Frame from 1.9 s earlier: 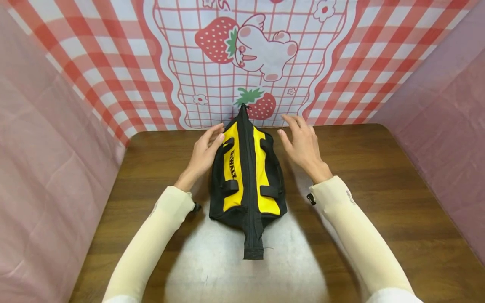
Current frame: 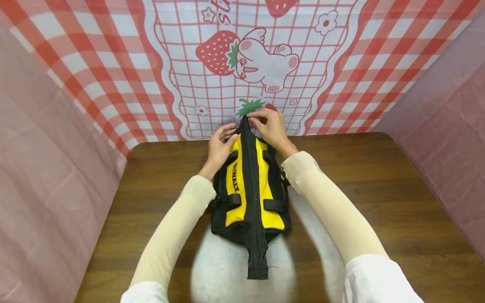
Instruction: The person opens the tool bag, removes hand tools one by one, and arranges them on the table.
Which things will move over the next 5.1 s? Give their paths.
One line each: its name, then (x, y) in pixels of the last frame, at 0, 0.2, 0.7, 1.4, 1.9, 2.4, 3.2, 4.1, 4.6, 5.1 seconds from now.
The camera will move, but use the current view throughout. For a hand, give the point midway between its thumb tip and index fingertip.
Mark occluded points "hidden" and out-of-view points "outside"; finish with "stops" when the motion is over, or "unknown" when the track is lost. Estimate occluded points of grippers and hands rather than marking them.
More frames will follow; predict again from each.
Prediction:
right hand: (254, 118) (255, 117) (256, 116) (253, 123) (255, 137) (258, 153) (262, 197) (268, 242) (270, 252) (279, 211)

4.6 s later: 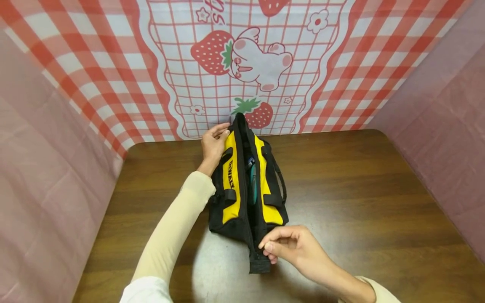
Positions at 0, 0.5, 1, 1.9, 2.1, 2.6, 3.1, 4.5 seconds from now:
left hand: (233, 127) (230, 126) (243, 136) (236, 151) (228, 154) (210, 155) (201, 158) (208, 160)
right hand: (267, 247) (275, 207) (268, 175) (275, 177) (281, 178) (295, 175) (301, 176) (257, 142)

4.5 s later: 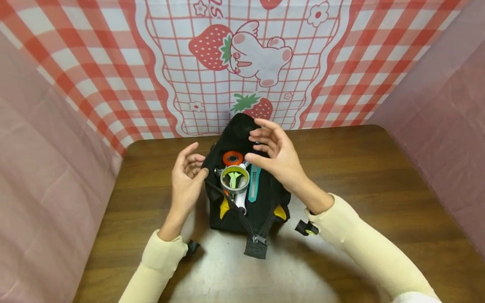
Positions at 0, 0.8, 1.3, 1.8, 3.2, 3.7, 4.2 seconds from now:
white tape roll with yellow core: (235, 178) (235, 178) (234, 178) (234, 178) (236, 168) (247, 158) (273, 151)
right hand: (256, 138) (239, 165) (238, 173) (237, 176) (238, 166) (250, 157) (278, 150)

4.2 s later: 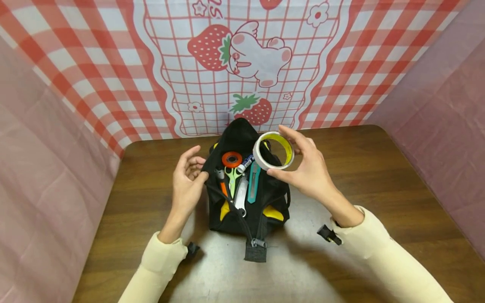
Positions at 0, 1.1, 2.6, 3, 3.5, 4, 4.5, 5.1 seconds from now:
white tape roll with yellow core: (274, 151) (311, 161) (301, 178) stops
right hand: (278, 150) (314, 158) (304, 174) (303, 174) (303, 172) (299, 148) (277, 145) (243, 151)

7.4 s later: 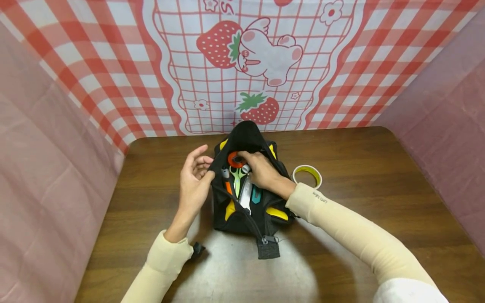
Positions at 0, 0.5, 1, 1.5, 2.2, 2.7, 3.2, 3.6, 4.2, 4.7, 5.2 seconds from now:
blue glue stick with white cap: (247, 167) (246, 168) (244, 166) (244, 164) (251, 168) (269, 158) (314, 157) (331, 162) (331, 176) (328, 179) (325, 179)
right hand: (249, 162) (245, 162) (244, 158) (244, 157) (255, 153) (279, 141) (324, 139) (340, 145) (333, 160) (326, 166) (327, 165)

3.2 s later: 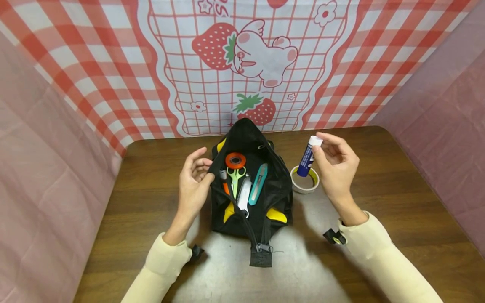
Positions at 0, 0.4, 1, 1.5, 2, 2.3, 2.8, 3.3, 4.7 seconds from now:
blue glue stick with white cap: (309, 157) (326, 162) (327, 175) (325, 178) stops
right hand: (319, 139) (336, 145) (329, 160) (323, 166) (324, 165) (324, 165) (328, 166) (327, 152) (242, 157)

